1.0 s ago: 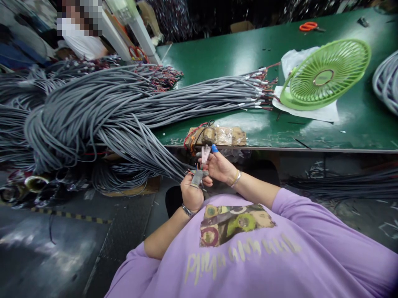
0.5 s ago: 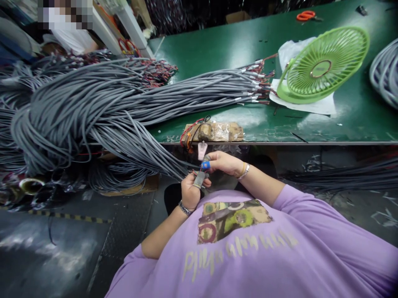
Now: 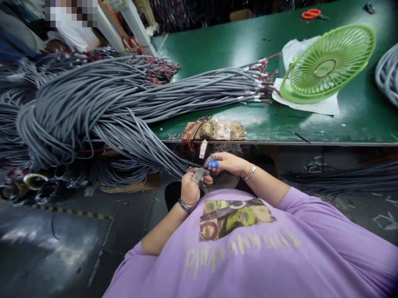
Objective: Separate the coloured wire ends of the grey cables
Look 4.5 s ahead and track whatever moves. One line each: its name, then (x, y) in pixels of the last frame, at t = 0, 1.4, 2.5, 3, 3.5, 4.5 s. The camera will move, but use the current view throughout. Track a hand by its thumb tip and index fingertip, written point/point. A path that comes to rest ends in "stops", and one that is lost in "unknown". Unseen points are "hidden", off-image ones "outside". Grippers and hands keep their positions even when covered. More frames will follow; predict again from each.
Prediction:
left hand: (203, 168)/(208, 174) (198, 169)/(204, 172) (200, 166)/(206, 171) (199, 165)/(202, 165) stops
right hand: (207, 166)/(208, 167) (208, 148)/(208, 156) (209, 135)/(199, 151) (203, 143)/(203, 153) (204, 140)/(199, 149) (202, 145)/(202, 154)

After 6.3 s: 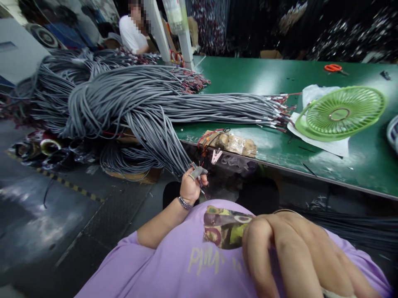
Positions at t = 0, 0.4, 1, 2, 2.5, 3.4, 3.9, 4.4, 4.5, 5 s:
bunch of grey cables with coloured wire ends: hidden hidden hidden hidden (235, 110) (232, 103) outside (212, 159) (203, 182) (191, 171)
left hand: (201, 168)/(203, 172) (200, 170)/(202, 170) (196, 165)/(199, 163) (198, 123)/(200, 115) (195, 121)/(198, 121) (189, 99)/(187, 99) (189, 29)/(181, 33) (218, 173)/(216, 173) (207, 188)/(207, 188) (197, 171)/(205, 177)

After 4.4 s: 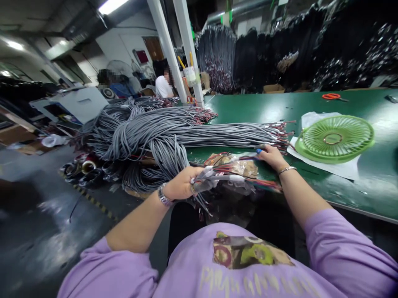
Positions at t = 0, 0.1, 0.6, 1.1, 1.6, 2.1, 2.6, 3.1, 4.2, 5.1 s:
bunch of grey cables with coloured wire ends: (208, 176) (202, 195) (196, 188) (198, 195) (171, 201) (193, 200) (199, 197) (192, 194) (204, 202) (202, 195)
left hand: (212, 187)/(214, 189) (205, 201)/(207, 203) (202, 188)/(210, 196) (202, 198)/(207, 203) (171, 196)/(187, 195) (200, 194)/(208, 191) (207, 199)/(209, 192) (196, 190)/(203, 191) (212, 204)/(207, 209) (211, 197)/(209, 205)
right hand: (258, 151)/(255, 149) (258, 152)/(256, 149) (258, 152)/(256, 148) (219, 188)/(219, 183) (216, 205)/(214, 210) (201, 211)/(205, 216) (203, 193)/(204, 195) (210, 197)/(208, 199) (207, 194)/(211, 195) (207, 191)/(211, 192)

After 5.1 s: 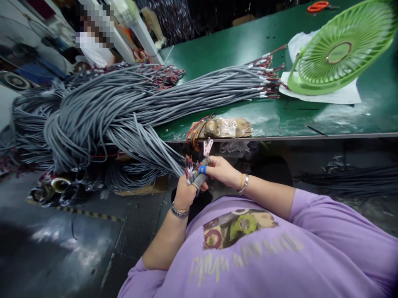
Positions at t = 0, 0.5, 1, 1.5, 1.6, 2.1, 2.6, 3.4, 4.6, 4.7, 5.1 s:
bunch of grey cables with coloured wire ends: (193, 177) (187, 173) (191, 173) (190, 173) (190, 172) (191, 172) (191, 174) (189, 174) (194, 168) (195, 167) (192, 169)
left hand: (205, 175)/(205, 184) (200, 167)/(201, 175) (203, 168)/(204, 178) (201, 166)/(202, 174) (200, 166)/(202, 174) (202, 167)/(203, 176) (203, 170)/(203, 180) (202, 170)/(202, 179) (209, 164)/(207, 175) (210, 164)/(208, 176) (208, 167)/(204, 178)

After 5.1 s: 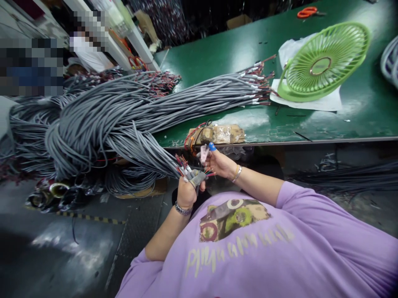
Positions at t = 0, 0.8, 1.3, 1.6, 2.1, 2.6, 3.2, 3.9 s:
left hand: (205, 173)/(202, 182) (205, 168)/(204, 175) (204, 169)/(203, 175) (205, 173)/(203, 182) (205, 169)/(205, 178) (206, 169)/(206, 177) (202, 172)/(204, 181) (203, 170)/(204, 178)

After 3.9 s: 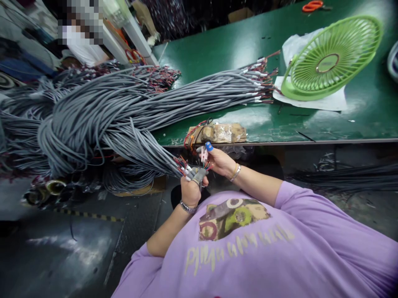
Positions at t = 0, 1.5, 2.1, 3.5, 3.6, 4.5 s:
right hand: (206, 140)/(200, 152) (206, 143)/(201, 154) (206, 147)/(200, 155) (206, 168)/(209, 169) (204, 170)/(209, 170) (198, 170)/(202, 172)

